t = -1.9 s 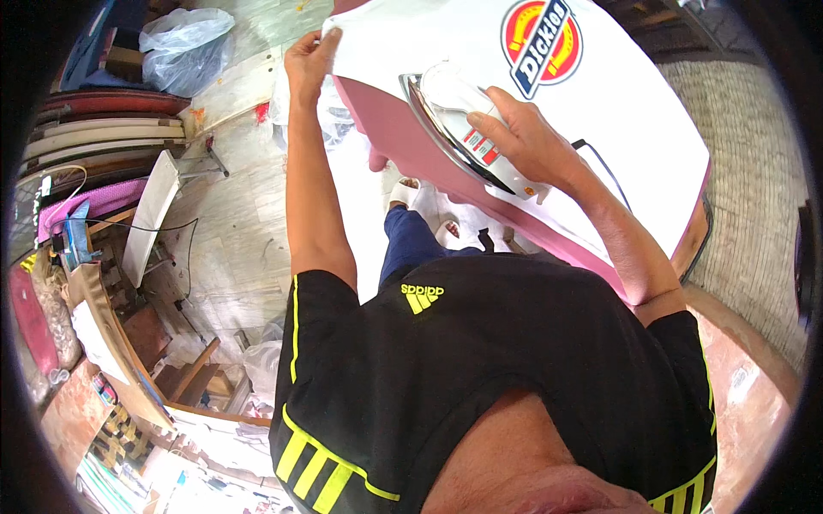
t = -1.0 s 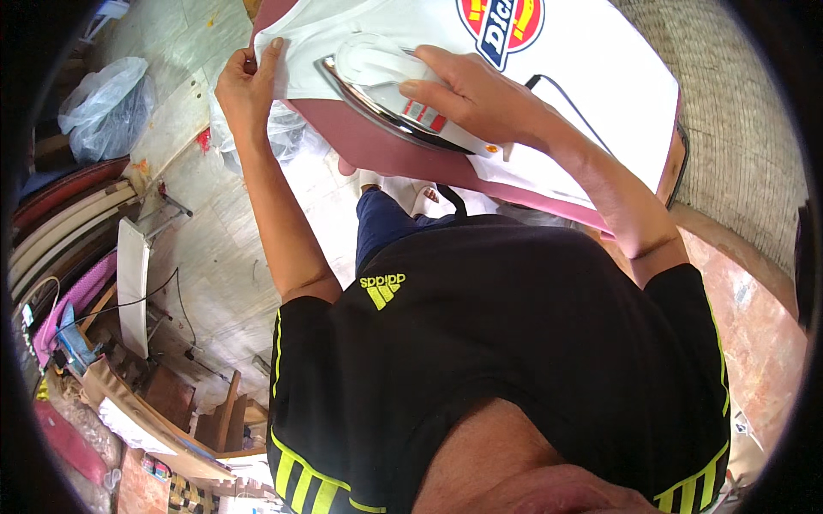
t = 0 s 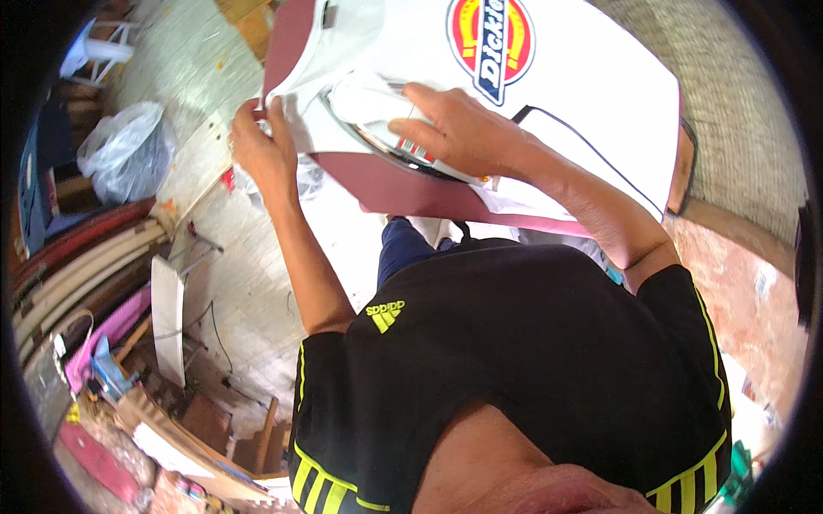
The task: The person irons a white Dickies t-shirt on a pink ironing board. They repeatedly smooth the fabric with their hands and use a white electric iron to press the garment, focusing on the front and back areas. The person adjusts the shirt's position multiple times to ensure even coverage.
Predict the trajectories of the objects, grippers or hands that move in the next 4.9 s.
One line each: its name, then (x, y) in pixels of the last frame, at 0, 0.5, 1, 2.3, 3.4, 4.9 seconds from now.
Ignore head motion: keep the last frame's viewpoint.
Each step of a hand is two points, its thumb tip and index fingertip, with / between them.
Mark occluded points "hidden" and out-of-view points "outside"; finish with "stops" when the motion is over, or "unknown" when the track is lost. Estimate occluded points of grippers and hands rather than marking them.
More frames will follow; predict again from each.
white electric iron: (401, 126) (542, 175) (561, 127) (570, 79) (578, 73) (559, 134)
white Dickies t-shirt: (527, 90) (521, 98) (521, 98) (521, 98) (525, 99) (537, 165)
left hand: (273, 100)/(257, 105) (451, 107)/(426, 63) (494, 105)/(489, 62) (501, 164)/(517, 155) (481, 214)/(492, 190) (477, 192)/(472, 188)
right hand: (393, 125)/(409, 110) (561, 193)/(562, 179) (585, 122)/(574, 137) (591, 47)/(583, 62) (598, 50)/(598, 46) (561, 128)/(560, 106)

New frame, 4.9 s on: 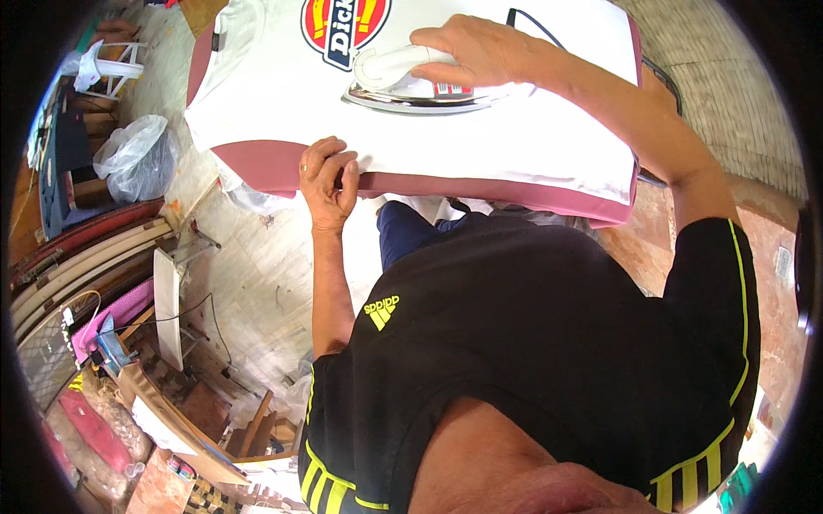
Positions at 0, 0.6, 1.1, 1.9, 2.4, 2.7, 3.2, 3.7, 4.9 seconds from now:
white electric iron: (431, 81) outside (474, 7) (557, 82) (523, 79) (512, 65) (522, 75) (587, 17) (616, 75)
white Dickies t-shirt: (418, 122) (422, 65) (422, 65) (433, 73) (428, 94) (435, 97) (449, 64) (486, 72) (486, 72)
left hand: (355, 161)/(353, 158) (400, 78)/(368, 45) (407, 80)/(377, 38) (486, 183)/(499, 176) (481, 190)/(499, 179) (481, 185)/(497, 177) (500, 186)/(506, 168) (537, 166)/(542, 122) (537, 192)/(541, 131)
right hand: (421, 72)/(433, 54) outside outside (568, 80)/(576, 69) (517, 78)/(520, 61) (506, 55)/(514, 41) (516, 81)/(516, 58) outside (623, 56)/(630, 58)

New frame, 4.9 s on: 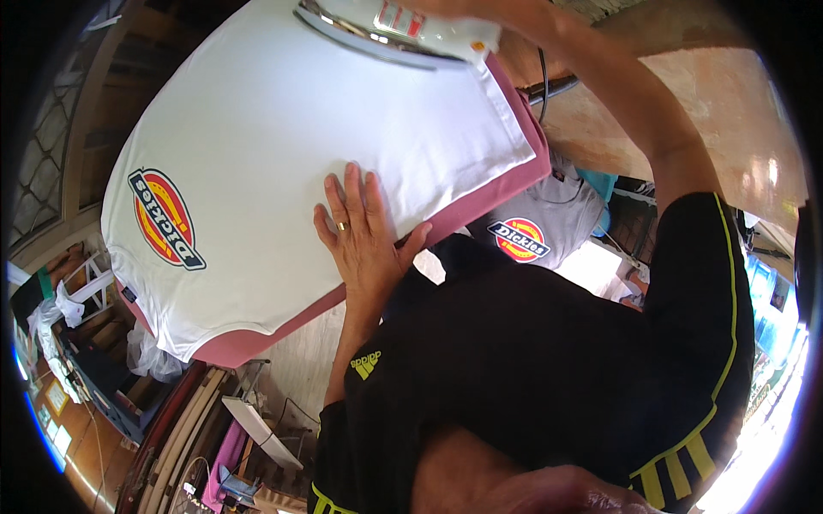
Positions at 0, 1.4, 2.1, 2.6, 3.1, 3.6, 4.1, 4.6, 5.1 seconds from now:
white electric iron: (399, 31) (494, 86) (551, 18) stops
white Dickies t-shirt: (289, 173) (289, 173) (279, 176) (269, 183) (248, 171) (248, 176) (285, 204) (300, 179) (268, 179)
left hand: (427, 220)/(377, 167) (418, 216)/(392, 177) (509, 153)/(505, 148) (491, 148)/(486, 132) (261, 282)/(223, 270) (182, 335)/(176, 324) (216, 369)/(210, 359) (239, 360)/(230, 349) (140, 299)/(130, 302)
right hand: outside (485, 62)/(472, 33) outside (511, 147)/(459, 99) (557, 18)/(546, 2) (577, 101)/(570, 88) (588, 207)/(585, 195) (547, 218)/(540, 209) (270, 99)/(266, 88)

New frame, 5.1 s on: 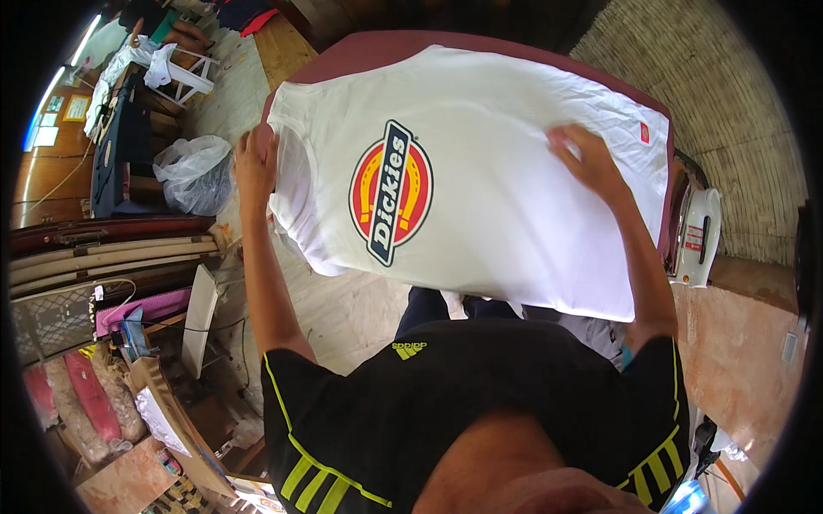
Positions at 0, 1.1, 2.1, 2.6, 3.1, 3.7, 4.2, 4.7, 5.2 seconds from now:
left hand: (278, 137)/(261, 129) (456, 111)/(463, 75) (448, 90)/(451, 56) (540, 225)/(530, 186) (503, 287)/(494, 244) (537, 199)/(541, 162) (640, 155)/(642, 122) (518, 123)/(503, 79) (444, 68)/(429, 37)
right hand: (553, 149)/(551, 138) (547, 61)/(552, 46) (594, 187)/(612, 154) (622, 171)/(642, 151) (625, 165)/(643, 146) (578, 181)/(598, 152) (650, 145)/(665, 135) (639, 139)/(655, 122) (572, 132)/(592, 120)

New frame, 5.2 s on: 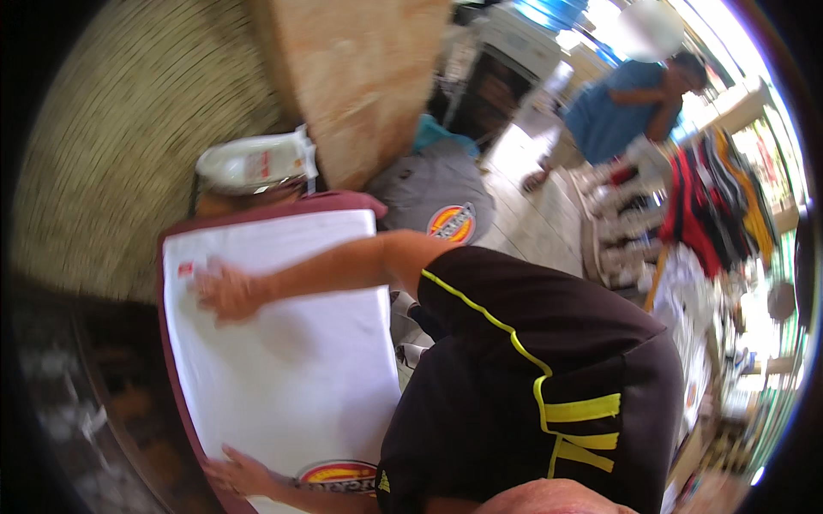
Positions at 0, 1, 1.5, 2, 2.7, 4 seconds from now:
white Dickies t-shirt: (289, 373) (289, 373) (289, 373) (289, 373) (320, 372) (307, 384)
left hand: (224, 453)/(204, 466) (231, 451)/(207, 468) (333, 326)/(294, 356) (422, 340)/(407, 355) outside (498, 353)/(490, 367)
right hand: (220, 330)/(201, 310) (251, 314)/(217, 290) (189, 322)/(163, 305) (424, 379)/(417, 397) (373, 209)/(381, 224) (247, 316)/(235, 305)

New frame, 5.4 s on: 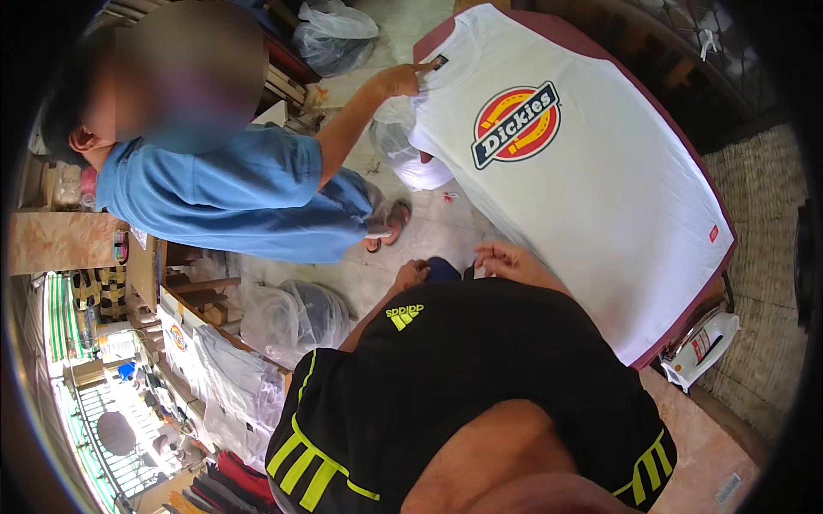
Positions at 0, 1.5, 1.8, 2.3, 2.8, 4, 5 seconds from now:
white electric iron: (701, 347) (701, 347) (701, 347) (701, 347) (699, 350) (720, 259) (686, 290)
left hand: (429, 270)/(427, 261) (508, 105)/(505, 73) (627, 190)/(643, 157) (661, 184)/(674, 152) (666, 186)/(678, 154) (670, 193)/(680, 156) (667, 169)/(676, 144)
right hand: (487, 263)/(477, 251) (591, 218)/(612, 200) (646, 224)/(677, 213) (723, 283)/(741, 285) (716, 341)/(711, 352) (739, 241)/(742, 258) (697, 258)/(701, 272)

